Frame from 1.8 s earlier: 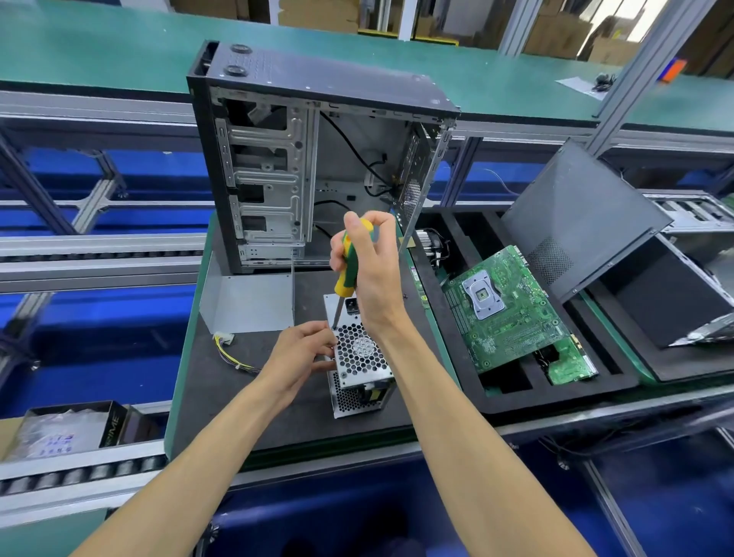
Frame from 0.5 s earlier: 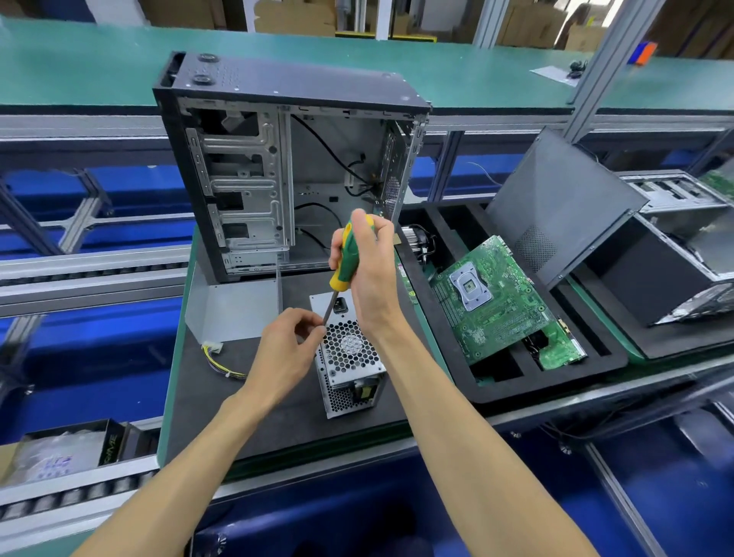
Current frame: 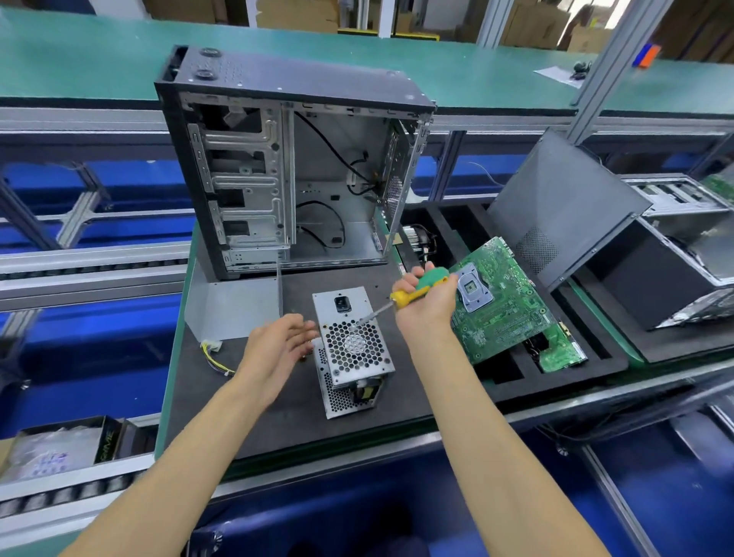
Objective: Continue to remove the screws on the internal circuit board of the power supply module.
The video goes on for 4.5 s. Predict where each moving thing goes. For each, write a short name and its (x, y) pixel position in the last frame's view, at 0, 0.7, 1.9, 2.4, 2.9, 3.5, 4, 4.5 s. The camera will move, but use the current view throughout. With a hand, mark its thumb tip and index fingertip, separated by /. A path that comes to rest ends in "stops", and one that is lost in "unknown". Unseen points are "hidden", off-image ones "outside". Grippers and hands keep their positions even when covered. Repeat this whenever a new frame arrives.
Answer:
green and yellow screwdriver: (406, 296) (383, 331) (382, 268) (364, 266) (357, 267) (365, 270) (365, 271) (365, 264)
silver power supply module with honeycomb grille: (352, 348) (338, 345) (327, 344) stops
left hand: (301, 325)/(306, 323) (322, 313)/(328, 322) (355, 327)/(344, 314) (354, 326)/(341, 315) (355, 326)/(342, 312) (355, 322)/(345, 311) (351, 298)/(363, 299) (358, 298)/(352, 300)
right hand: (447, 271)/(423, 266) (412, 292)/(394, 299) (414, 220)/(389, 237) (376, 208)/(363, 221) (367, 209)/(345, 218) (378, 208)/(372, 222) (367, 203)/(365, 223) (378, 214)/(355, 214)

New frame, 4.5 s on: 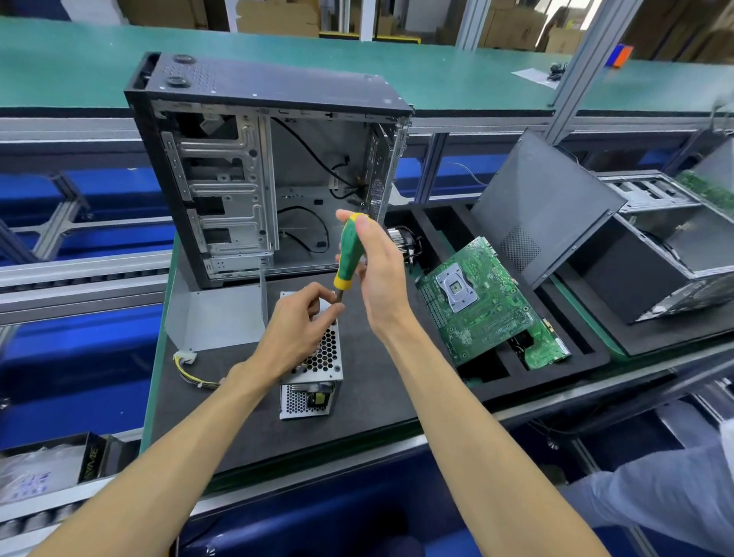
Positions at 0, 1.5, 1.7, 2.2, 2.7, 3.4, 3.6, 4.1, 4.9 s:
green and yellow screwdriver: (345, 270) (347, 271) (336, 269) (347, 272) (353, 264) (418, 259) (427, 283) (424, 293) (413, 259)
left hand: (341, 303)/(335, 306) (342, 302)/(350, 302) (346, 302)/(330, 309) (339, 305)/(345, 311) (336, 317)/(336, 313) (325, 276)/(334, 270) (354, 275)/(367, 271) (361, 293)/(367, 295) (340, 250)/(362, 259)
right hand: (356, 220)/(334, 220) (361, 210)/(331, 223) (342, 215)/(338, 231) (380, 203)/(336, 234) (370, 218)/(342, 221) (465, 235)/(444, 225) (465, 265)/(451, 257) (454, 275)/(439, 269) (454, 233)/(434, 232)

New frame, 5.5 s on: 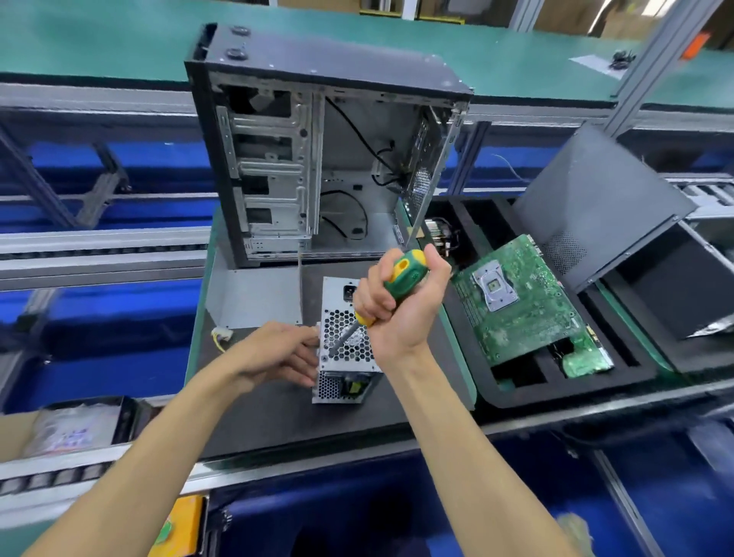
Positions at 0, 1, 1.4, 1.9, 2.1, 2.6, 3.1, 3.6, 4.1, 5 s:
green and yellow screwdriver: (374, 304) (354, 316) (326, 314) (323, 314) (320, 311) (329, 311) (332, 313) (329, 314) (328, 313) (348, 303)
left hand: (323, 333)/(319, 351) (326, 351)/(319, 363) (322, 352)/(319, 363) (318, 355)/(313, 365) (316, 357)/(308, 367) (321, 353)/(315, 364) (320, 353)/(317, 362) (321, 352)/(318, 362) (319, 351)/(320, 358) (318, 361)/(324, 354)
right hand: (420, 246)/(384, 282) (372, 257)/(342, 298) (329, 240)/(311, 271) (320, 243)/(319, 259) (330, 244)/(303, 262) (341, 234)/(298, 254) (346, 234)/(323, 250) (319, 250)/(322, 259) (327, 250)/(315, 259) (385, 234)/(336, 255)

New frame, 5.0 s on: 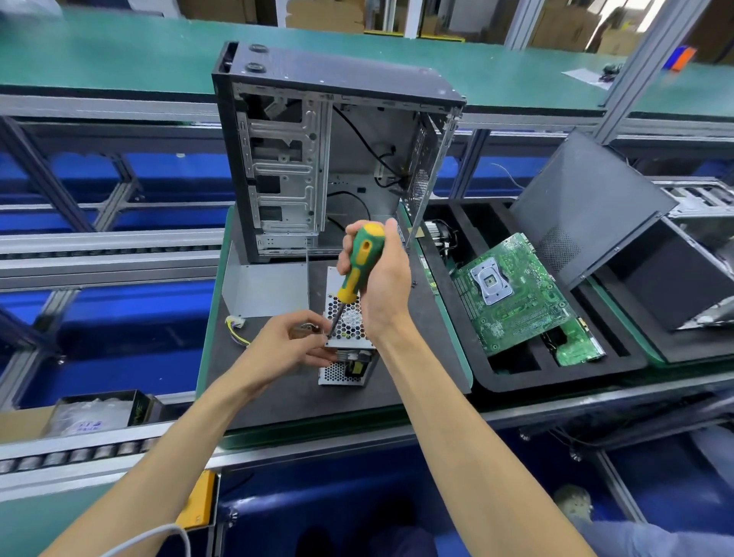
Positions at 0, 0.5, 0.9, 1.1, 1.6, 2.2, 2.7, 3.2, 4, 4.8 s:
green and yellow screwdriver: (352, 279) (348, 278) (345, 279) (346, 278) (346, 281) (332, 281) (340, 278) (355, 282) (415, 292) (387, 290)
left hand: (324, 339)/(330, 333) (331, 339)/(323, 336) (328, 341)/(327, 339) (332, 337)/(324, 339) (323, 344)/(325, 336) (323, 343)/(321, 342) (330, 341)/(321, 338) (327, 341)/(323, 340) (370, 349)/(367, 326) (372, 349)/(369, 327)
right hand: (385, 219)/(342, 235) (375, 217)/(339, 227) (372, 220)/(341, 225) (349, 222)/(348, 233) (368, 224)/(333, 223) (349, 212)/(312, 226) (360, 224)/(337, 228) (383, 212)/(359, 231) (437, 244)/(425, 261) (399, 218)/(388, 236)

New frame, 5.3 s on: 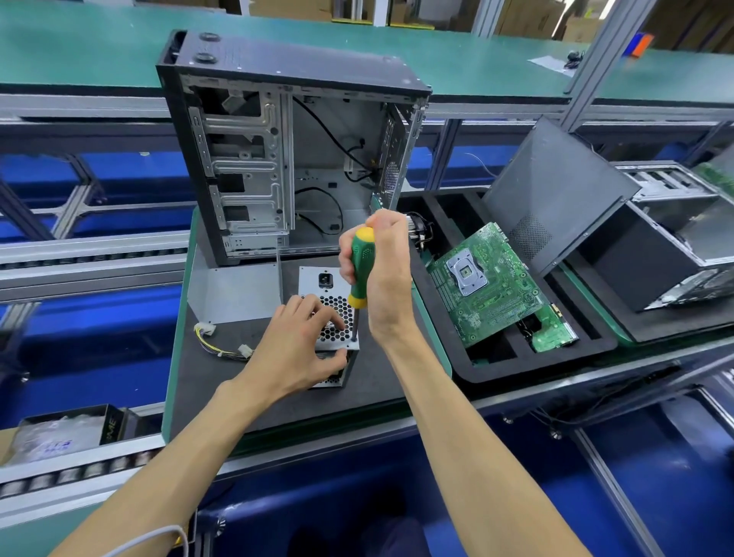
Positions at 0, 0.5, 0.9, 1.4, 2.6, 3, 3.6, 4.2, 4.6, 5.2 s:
green and yellow screwdriver: (360, 286) (370, 286) (365, 286) (363, 287) (364, 279) (363, 280) (367, 277) (359, 278) (367, 279) (387, 278)
left hand: (343, 349)/(341, 328) (343, 348)/(339, 328) (343, 348)/(339, 328) (343, 350)/(338, 328) (347, 350)/(345, 330) (356, 346)/(352, 334) (355, 347)/(353, 334) (356, 345)/(354, 333) (352, 334)/(354, 333) (360, 339)/(350, 335)
right hand: (369, 218)/(364, 229) (375, 220)/(375, 232) (361, 219)/(369, 235) (369, 211)/(374, 230) (382, 218)/(352, 223) (387, 213)/(348, 229) (384, 208)/(374, 215) (374, 215)/(354, 223) (376, 218)/(362, 221) (424, 220)/(391, 226)

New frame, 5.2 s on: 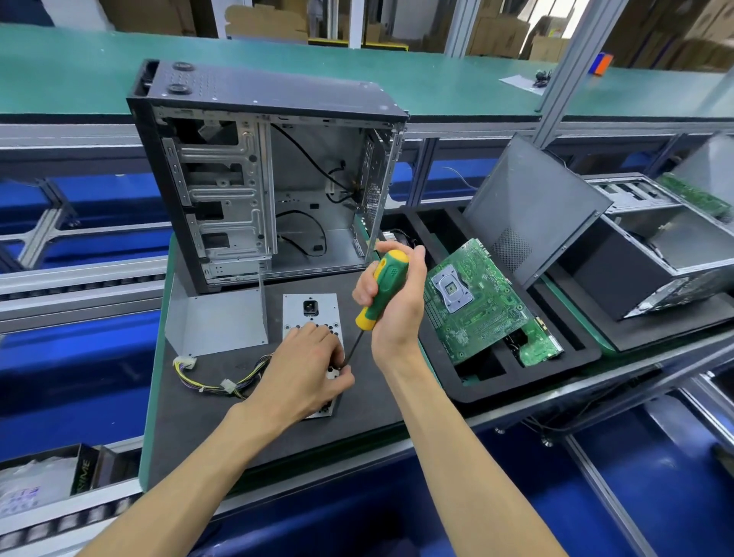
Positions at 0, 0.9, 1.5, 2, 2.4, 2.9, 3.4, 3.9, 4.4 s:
green and yellow screwdriver: (373, 308) (340, 304) (309, 325) (303, 330) (302, 332) (311, 335) (308, 335) (286, 321) (283, 321)
left hand: (349, 368)/(337, 366) (266, 342)/(261, 349) (281, 363)/(277, 380) (286, 365)/(275, 382) (288, 364)/(275, 382) (292, 363)/(282, 379) (292, 364)/(283, 380) (285, 365)/(283, 377) (285, 363)/(276, 383)
right hand: (408, 248)/(375, 255) (370, 239)/(357, 264) (321, 263)/(318, 285) (310, 272)/(311, 292) (306, 277)/(311, 297) (330, 276)/(326, 297) (320, 279)/(320, 296) (288, 253)/(270, 261) (285, 250)/(280, 260)

